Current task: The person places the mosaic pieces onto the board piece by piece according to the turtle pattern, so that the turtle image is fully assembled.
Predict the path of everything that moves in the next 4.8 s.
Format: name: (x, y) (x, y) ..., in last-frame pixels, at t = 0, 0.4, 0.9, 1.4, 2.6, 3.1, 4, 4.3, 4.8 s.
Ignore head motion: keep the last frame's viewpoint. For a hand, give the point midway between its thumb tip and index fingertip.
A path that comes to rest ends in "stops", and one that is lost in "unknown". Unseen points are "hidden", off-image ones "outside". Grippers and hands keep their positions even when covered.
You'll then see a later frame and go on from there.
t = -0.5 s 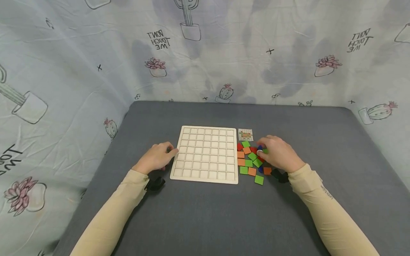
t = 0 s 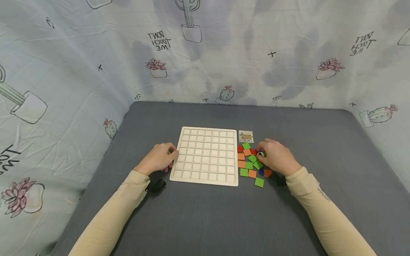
white eye tile: (261, 154) (260, 153) (258, 152) (228, 146) (184, 136) stops
right hand: (257, 155) (257, 155) (253, 153) (224, 147) (179, 137) (180, 137) (193, 136) (211, 139) (234, 146)

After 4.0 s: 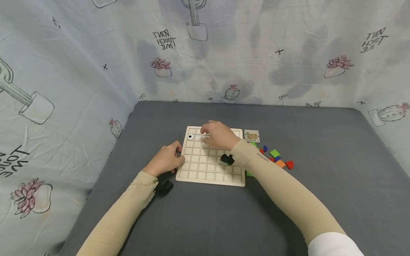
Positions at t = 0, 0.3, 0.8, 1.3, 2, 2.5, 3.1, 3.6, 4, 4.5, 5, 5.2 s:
red quarter-circle tile: (247, 149) (247, 149) (247, 149) (247, 149) (245, 149) (246, 150) (250, 147) (249, 150) (248, 149) (248, 148) (231, 145) (221, 141)
right hand: (200, 137) (218, 139) (241, 147) (244, 150) (244, 150) (246, 151) (246, 150) (247, 153) (246, 152) (245, 152) (228, 149) (216, 145)

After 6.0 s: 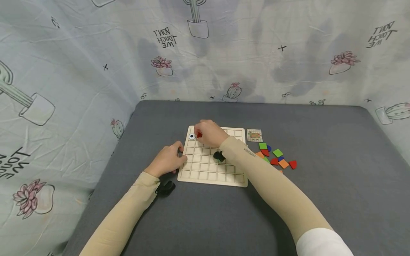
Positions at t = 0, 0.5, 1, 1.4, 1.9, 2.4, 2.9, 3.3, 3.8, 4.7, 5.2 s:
right hand: (195, 137) (196, 138) (195, 138) (200, 142) (216, 152) (238, 152) (255, 149) (260, 146) (264, 144) (259, 149) (258, 152)

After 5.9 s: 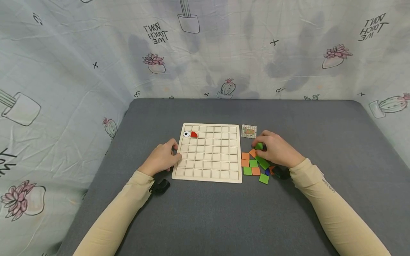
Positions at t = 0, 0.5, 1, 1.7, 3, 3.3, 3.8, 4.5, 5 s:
green square tile: (259, 146) (260, 144) (255, 146) (241, 149) (201, 142) (194, 141) (187, 139) (185, 138) (184, 141)
right hand: (254, 151) (255, 148) (251, 150) (238, 153) (195, 145) (188, 143) (182, 141) stops

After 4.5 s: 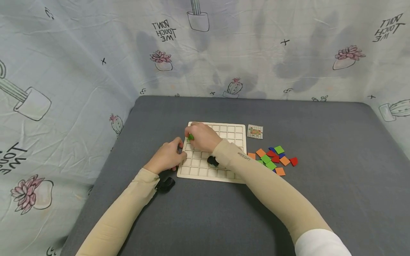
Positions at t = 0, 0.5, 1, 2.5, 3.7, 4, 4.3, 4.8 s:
right hand: (186, 139) (186, 140) (190, 139) (248, 150) (261, 159) stops

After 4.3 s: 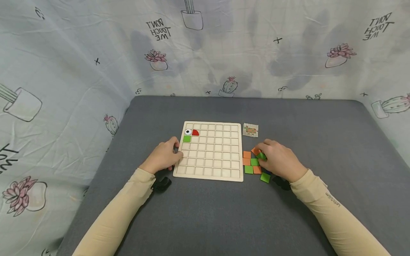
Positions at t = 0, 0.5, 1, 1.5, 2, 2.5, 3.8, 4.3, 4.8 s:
green square tile: (261, 155) (261, 156) (256, 151) (232, 146) (209, 140) (196, 137) (194, 139) stops
right hand: (257, 157) (257, 158) (251, 154) (228, 150) (204, 142) (191, 138) (196, 141) (215, 147) (239, 149)

